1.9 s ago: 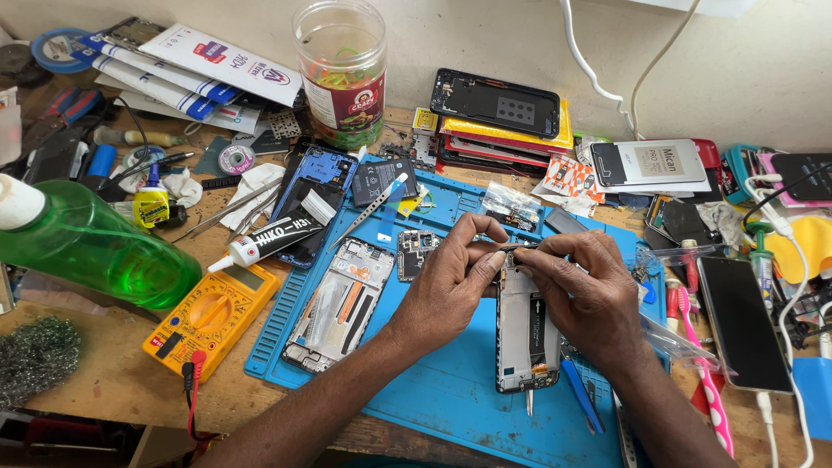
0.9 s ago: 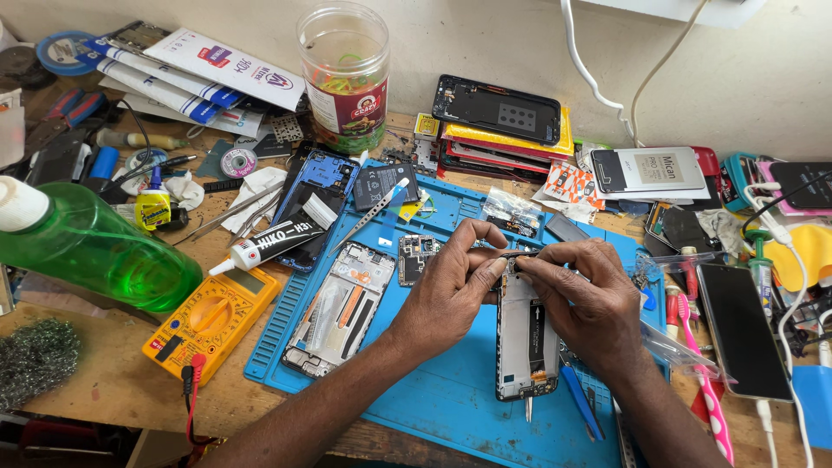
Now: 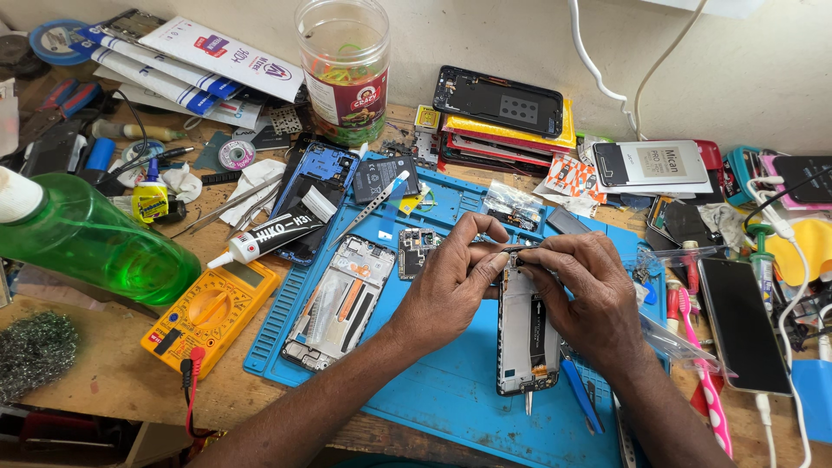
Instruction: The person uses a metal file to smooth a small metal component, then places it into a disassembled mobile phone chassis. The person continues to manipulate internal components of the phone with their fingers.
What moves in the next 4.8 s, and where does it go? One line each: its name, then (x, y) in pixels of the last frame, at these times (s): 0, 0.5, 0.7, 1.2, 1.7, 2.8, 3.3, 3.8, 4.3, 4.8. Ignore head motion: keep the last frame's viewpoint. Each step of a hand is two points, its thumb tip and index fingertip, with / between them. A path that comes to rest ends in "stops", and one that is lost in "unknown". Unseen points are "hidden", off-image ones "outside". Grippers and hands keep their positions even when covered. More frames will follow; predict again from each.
disassembled phone chassis with black flex cable: (528, 322) (526, 322) (523, 324) (535, 323) (546, 327) (545, 335) (534, 329) stops
left hand: (504, 255)/(505, 242) (502, 255)/(503, 244) (507, 261)/(503, 247) (508, 266)/(500, 246) (516, 274)/(507, 249) (520, 265)/(512, 249) (512, 255)/(509, 247) (508, 254)/(507, 247) (502, 251)/(503, 243) (502, 250)/(503, 243)
right hand: (526, 273)/(528, 252) (529, 277)/(522, 261) (530, 278)/(521, 263) (562, 272)/(559, 246) (567, 282)/(564, 250) (538, 288)/(543, 271) (529, 278)/(537, 260) (536, 273)/(545, 256) (562, 263)/(574, 246) (537, 275)/(544, 256)

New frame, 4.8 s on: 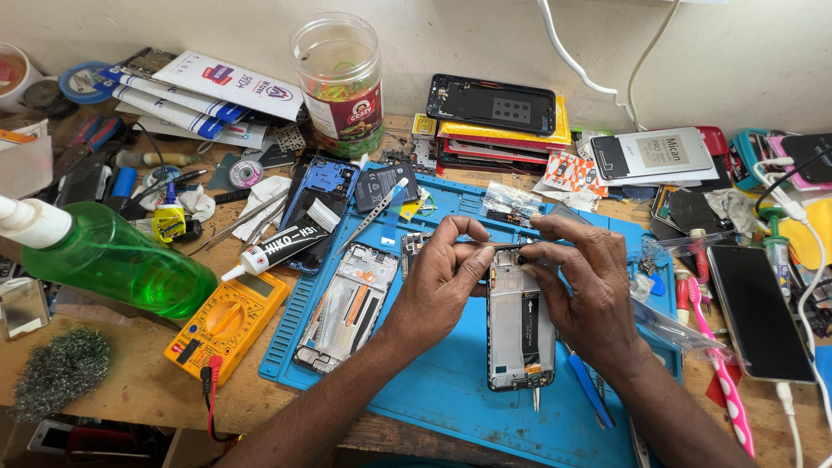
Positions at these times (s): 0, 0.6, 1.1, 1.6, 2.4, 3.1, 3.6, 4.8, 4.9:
right hand: (525, 270)/(529, 251) (516, 277)/(519, 255) (513, 276)/(518, 255) (514, 274)/(517, 256) (512, 275)/(513, 257) (508, 277)/(510, 257) stops

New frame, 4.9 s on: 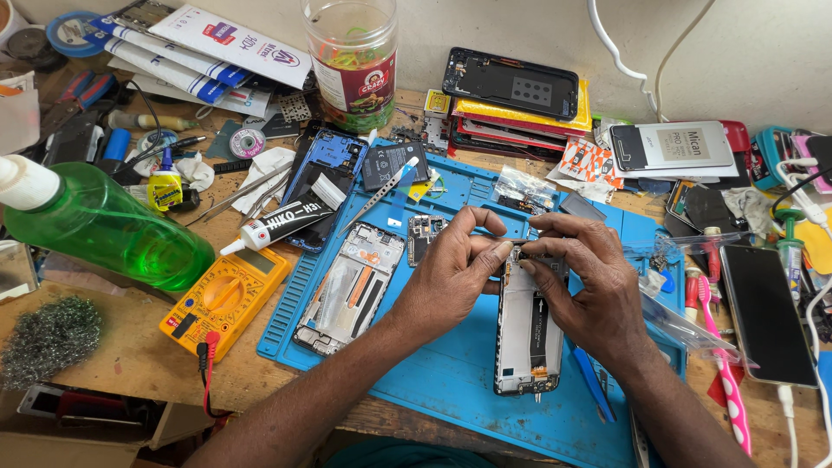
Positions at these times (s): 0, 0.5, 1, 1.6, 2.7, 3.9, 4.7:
left hand: (505, 244)/(504, 236) (506, 244)/(505, 236) (512, 248)/(511, 235) (524, 261)/(518, 243) (511, 246)/(509, 233) (504, 257)/(503, 236) (510, 265)/(501, 233)
right hand: (524, 268)/(529, 250) (525, 269)/(531, 252) (537, 269)/(539, 250) (544, 273)/(553, 260) (534, 264)/(539, 247) (521, 269)/(520, 253) (525, 270)/(527, 248)

